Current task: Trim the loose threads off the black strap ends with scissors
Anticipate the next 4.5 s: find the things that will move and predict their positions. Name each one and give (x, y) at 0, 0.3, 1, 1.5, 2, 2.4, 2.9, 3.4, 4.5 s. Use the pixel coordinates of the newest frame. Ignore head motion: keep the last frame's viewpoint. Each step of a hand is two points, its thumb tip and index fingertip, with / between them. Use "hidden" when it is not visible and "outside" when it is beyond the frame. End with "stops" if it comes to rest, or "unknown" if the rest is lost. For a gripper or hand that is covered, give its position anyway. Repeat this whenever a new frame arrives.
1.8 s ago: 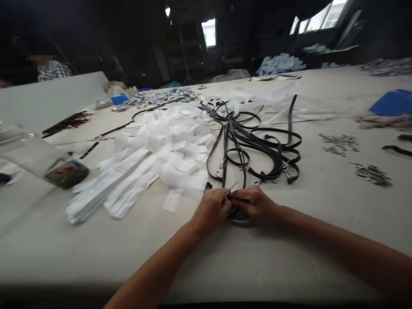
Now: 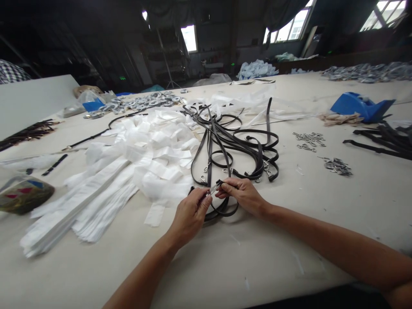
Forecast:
black strap: (220, 209) (220, 207) (221, 212) (220, 213) (219, 213) (219, 213) (218, 213) (220, 218) (218, 218)
left hand: (211, 196)/(215, 192) (211, 196)/(214, 192) (214, 198)/(218, 192) (214, 199)/(221, 194) (213, 201)/(218, 197) (212, 198)/(216, 196) (213, 199)/(217, 200) (217, 201)/(222, 198) (214, 199)/(215, 190)
right hand: (221, 185)/(217, 191) (222, 186)/(217, 190) (220, 189)/(216, 193) (220, 192)/(216, 197) (221, 194)/(219, 201) (221, 193)/(217, 196) (224, 194)/(222, 201) (220, 207)/(219, 212) (220, 198)/(212, 200)

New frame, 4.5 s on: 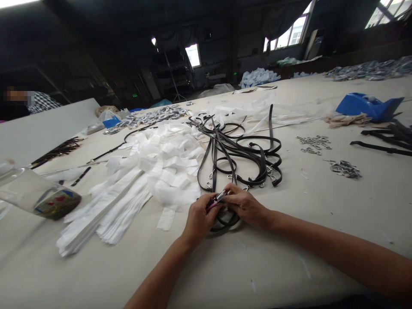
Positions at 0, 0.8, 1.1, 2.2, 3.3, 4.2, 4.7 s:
black strap: (223, 221) (226, 226) (225, 224) (220, 222) (227, 213) stops
left hand: (219, 204)/(220, 196) (217, 210)/(220, 212) (218, 208)/(220, 214) (216, 200)/(216, 208) (216, 201)/(217, 206) (217, 203)/(221, 207) (218, 203)/(223, 206)
right hand: (224, 203)/(218, 205) (225, 213)/(221, 215) (225, 213)/(222, 215) (223, 205)/(221, 212) (227, 191)/(221, 193) (226, 197)/(221, 200) (226, 199)/(221, 202)

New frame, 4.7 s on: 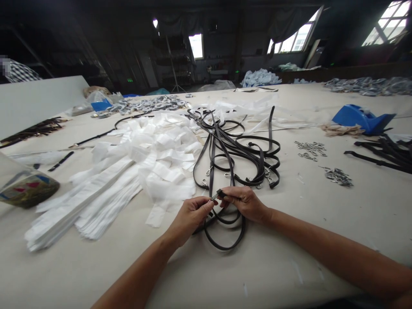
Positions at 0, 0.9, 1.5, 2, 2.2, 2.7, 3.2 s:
small thread scissors: (211, 199) (216, 205) (214, 198) (212, 199) (211, 199) (209, 201) (198, 190)
left hand: (215, 202)/(219, 205) (214, 199)/(220, 210) (215, 203)/(217, 199) (216, 202)/(217, 205) (217, 201)/(218, 203) (217, 203)/(219, 201) (212, 194)/(207, 199)
right hand: (224, 198)/(218, 201) (226, 196)/(220, 199) (224, 197)/(218, 200) (227, 200)/(219, 201) (225, 198)/(220, 201) (222, 207)/(215, 209) (223, 203)/(216, 201)

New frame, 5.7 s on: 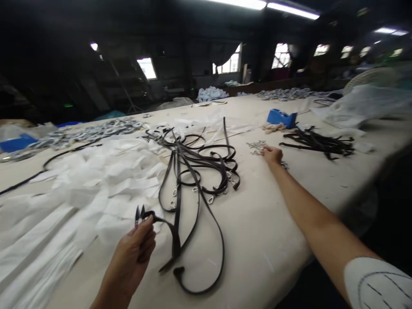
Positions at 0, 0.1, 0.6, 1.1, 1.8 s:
small thread scissors: (139, 218) (126, 220) (138, 218) (134, 226) (126, 217)
black strap: (171, 229) (164, 227) (167, 247) (160, 259) (160, 241)
small metal clasp: (263, 151) (260, 149) (218, 157) (160, 210) hidden
left hand: (156, 218)/(145, 232) (147, 217)/(135, 231) (150, 225)/(139, 237) (147, 240)/(145, 243) (142, 225)/(144, 217)
right hand: (262, 146)/(263, 147) (259, 147)/(260, 147) (223, 162)/(218, 156) (164, 216)/(160, 215) (176, 217)/(175, 215)

